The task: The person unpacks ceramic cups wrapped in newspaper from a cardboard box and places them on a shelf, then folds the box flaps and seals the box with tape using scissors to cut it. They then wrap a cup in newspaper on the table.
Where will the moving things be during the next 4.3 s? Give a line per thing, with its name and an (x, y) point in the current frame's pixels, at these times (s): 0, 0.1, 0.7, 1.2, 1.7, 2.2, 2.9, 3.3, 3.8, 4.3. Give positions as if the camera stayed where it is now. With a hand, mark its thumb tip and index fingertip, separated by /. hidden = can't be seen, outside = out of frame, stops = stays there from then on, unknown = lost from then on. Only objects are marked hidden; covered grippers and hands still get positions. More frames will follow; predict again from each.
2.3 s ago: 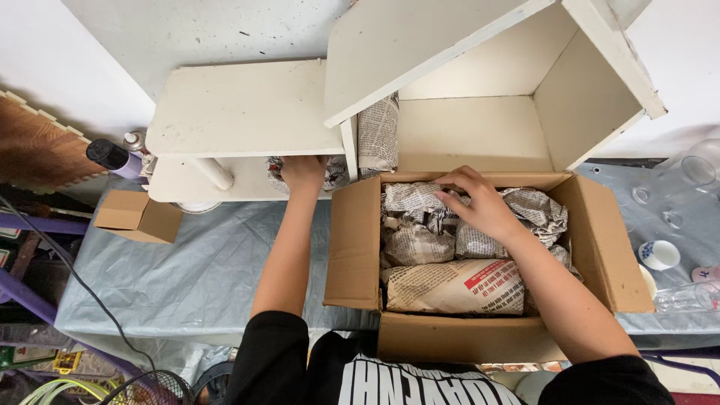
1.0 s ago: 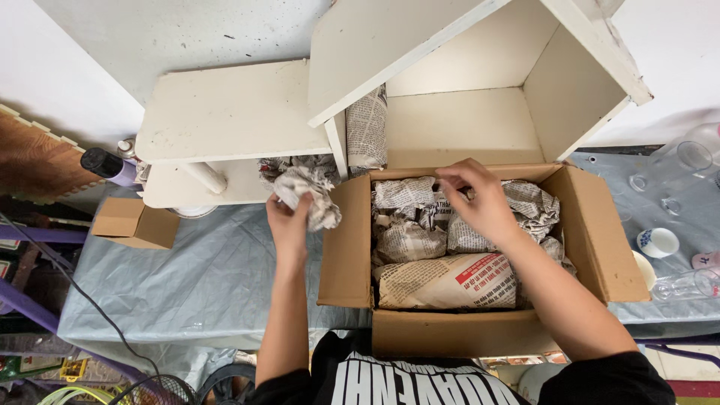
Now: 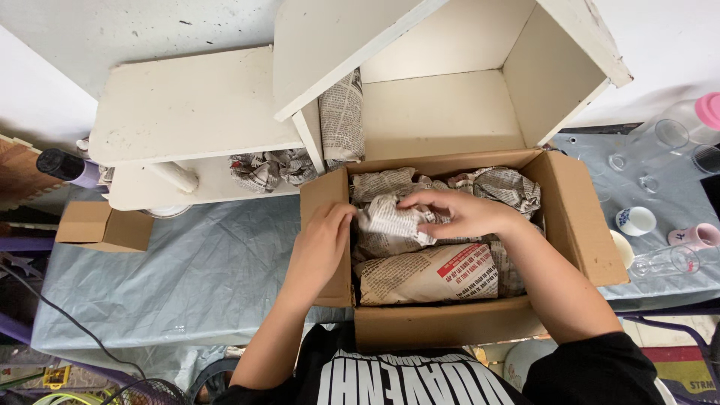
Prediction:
newspaper-wrapped cup: (391, 225) (382, 240) (383, 211) (395, 210) (370, 203) stops
newspaper-wrapped cup: hidden hidden hidden hidden hidden hidden (364, 184) (430, 174) (422, 186) (422, 189)
left hand: (353, 218)/(352, 209) (359, 227)/(357, 208) (359, 214)/(362, 211) (380, 223)/(377, 193) (289, 147)/(281, 135) (301, 117)/(289, 100) (374, 189)/(373, 162) (429, 186)/(408, 159) (417, 214)/(413, 172) (423, 211)/(418, 173)
right hand: (423, 234)/(397, 211) (415, 244)/(390, 223) (399, 218)/(400, 205) (407, 209)/(404, 181) (399, 201)/(391, 179) (415, 187)/(408, 171) (411, 212)/(401, 181) (430, 206)/(437, 206) (428, 216)/(434, 193) (430, 224)/(430, 210)

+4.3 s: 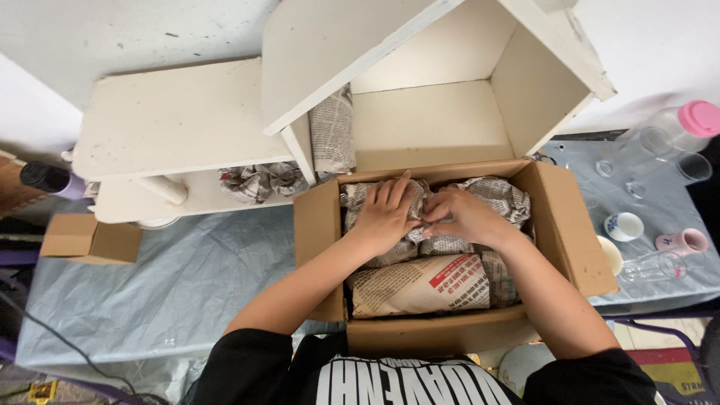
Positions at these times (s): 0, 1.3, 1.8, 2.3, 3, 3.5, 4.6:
cup wrapped in red-printed newspaper: hidden hidden hidden hidden (245, 188) (392, 241) (514, 258)
crumpled newspaper bundle: (245, 183) (245, 183) (227, 176) (193, 189) stops
left hand: (418, 223)/(412, 186) (299, 151)/(285, 131) (254, 171)/(233, 151) (245, 132)/(219, 106) (271, 200)/(231, 184) (391, 270)/(399, 246) (465, 268)/(464, 225)
right hand: (425, 238)/(424, 223) (430, 200)/(431, 189) (435, 193)/(434, 185) (431, 195)/(431, 186) (432, 196)/(432, 174) (388, 277)/(386, 223) (497, 283)/(501, 231)

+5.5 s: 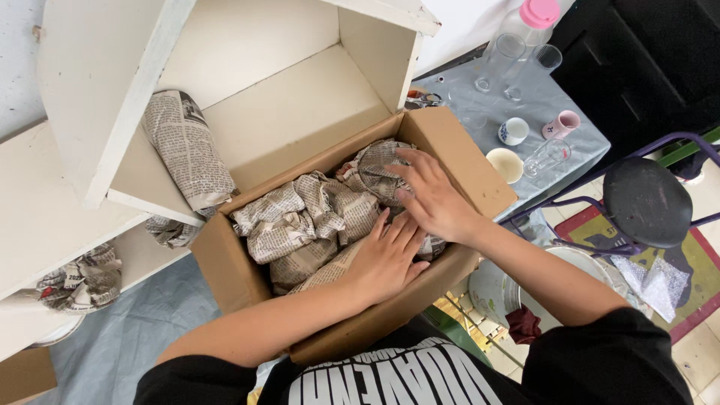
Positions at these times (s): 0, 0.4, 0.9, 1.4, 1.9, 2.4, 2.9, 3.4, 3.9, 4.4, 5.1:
cup wrapped in red-printed newspaper: (431, 244) (428, 241) (418, 229) stops
newspaper-wrapped cup: (171, 231) (171, 231) (171, 231) (171, 231) (171, 231) (176, 212) (147, 277) (399, 163) (388, 160) (381, 159) (382, 154)
left hand: (426, 263)/(419, 221) (424, 266)/(417, 222) (381, 193)/(372, 176) (388, 193)/(377, 184) (396, 191)/(381, 178) (181, 232)/(158, 209) (179, 296)/(157, 289) (362, 235)/(348, 199) (370, 190)/(374, 161) (380, 191)/(359, 162) (382, 191)/(357, 153)
right hand: (405, 194)/(395, 170) (387, 202)/(380, 182) (391, 170)/(389, 159) (390, 166)/(390, 157) (389, 163)/(385, 156) (385, 139)/(381, 133) (396, 153)/(394, 128) (388, 191)/(399, 140) (386, 184)/(386, 144) (378, 165)/(379, 135) (374, 168)/(379, 128)

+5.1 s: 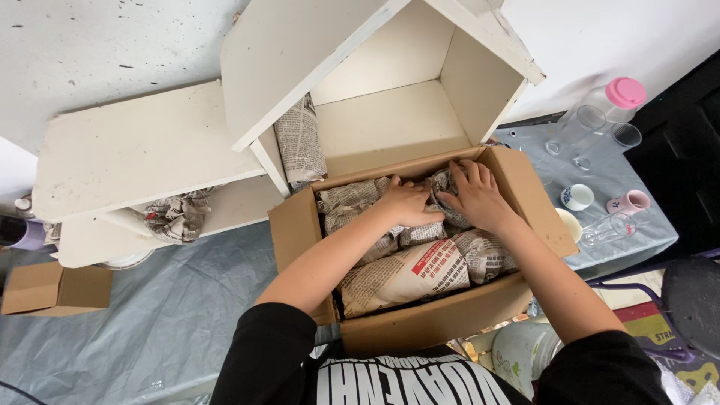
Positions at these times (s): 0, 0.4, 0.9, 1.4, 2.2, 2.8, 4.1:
newspaper-wrapped cup: (448, 186) (453, 182) (454, 175) (468, 179) stops
round newspaper-wrapped cup: hidden hidden hidden hidden (414, 224) (427, 184) (423, 185)
left hand: (442, 218)/(425, 178) (443, 217)/(427, 178) (390, 218)/(386, 203) (261, 162)/(260, 157) (391, 246)/(406, 228) (413, 205)/(412, 180) (356, 236)/(352, 205)
right hand: (441, 195)/(455, 160) (446, 187)/(471, 153) (448, 172)/(463, 142) (482, 160)/(484, 149) (427, 201)/(408, 186) (435, 174)/(443, 166) (540, 217)/(542, 213)

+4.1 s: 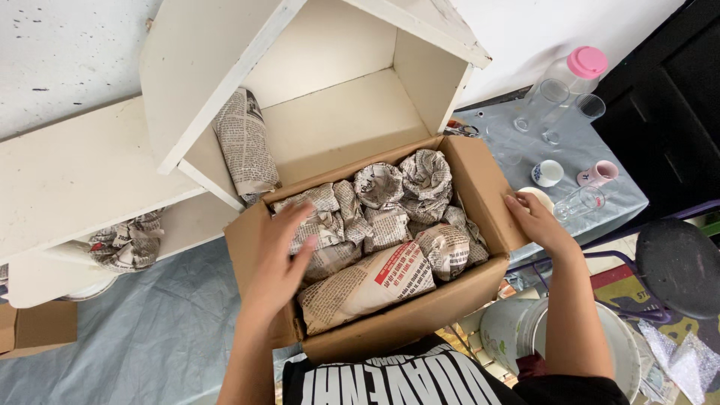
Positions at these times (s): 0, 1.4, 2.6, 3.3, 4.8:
large cardboard box: (380, 242) (384, 238) (391, 237) (391, 229) (405, 269)
left hand: (314, 243)/(307, 211) (307, 353)/(309, 313) (318, 324)/(325, 307) (305, 242)/(255, 204) (288, 246)/(266, 229)
right hand: (508, 199)/(512, 194) (499, 282)/(477, 237) (511, 264)/(498, 244) (438, 181)/(438, 132) (473, 165)/(468, 170)

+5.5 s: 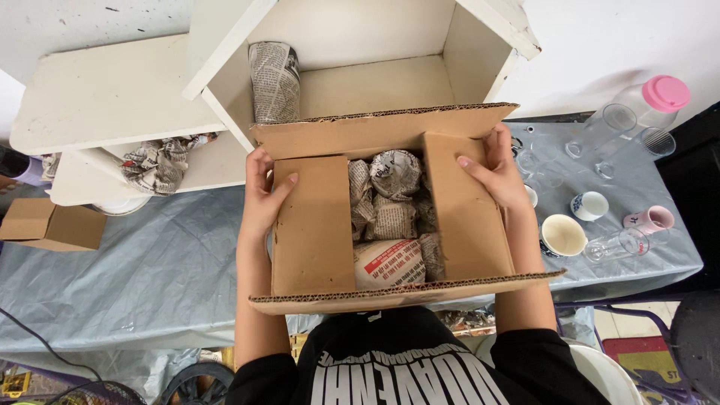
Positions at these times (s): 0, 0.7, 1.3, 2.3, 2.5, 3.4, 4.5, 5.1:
large cardboard box: (394, 214) (388, 231) (380, 234) (364, 257) (359, 258) (357, 240) (363, 241) (363, 241)
roll of clear packing tape: (494, 148) (494, 148) (494, 148) (494, 148) (494, 148) (478, 151) (441, 188) (382, 186)
scissors: (515, 145) (515, 145) (515, 145) (515, 145) (515, 145) (472, 152) (502, 207) (542, 239)
left hand: (293, 180)/(270, 149) (231, 300)/(281, 206) (304, 253)/(302, 216) (350, 289)/(361, 243) (361, 295)/(362, 233) (391, 259)/(385, 205) (413, 231)/(411, 189) (370, 186)/(381, 175)
right hand: (463, 162)/(480, 124) (579, 245)/(486, 196) (461, 238)/(455, 207) (378, 272)/(381, 234) (398, 272)/(386, 247) (470, 162)/(473, 148) (462, 213)/(452, 191) (518, 225)/(519, 222)

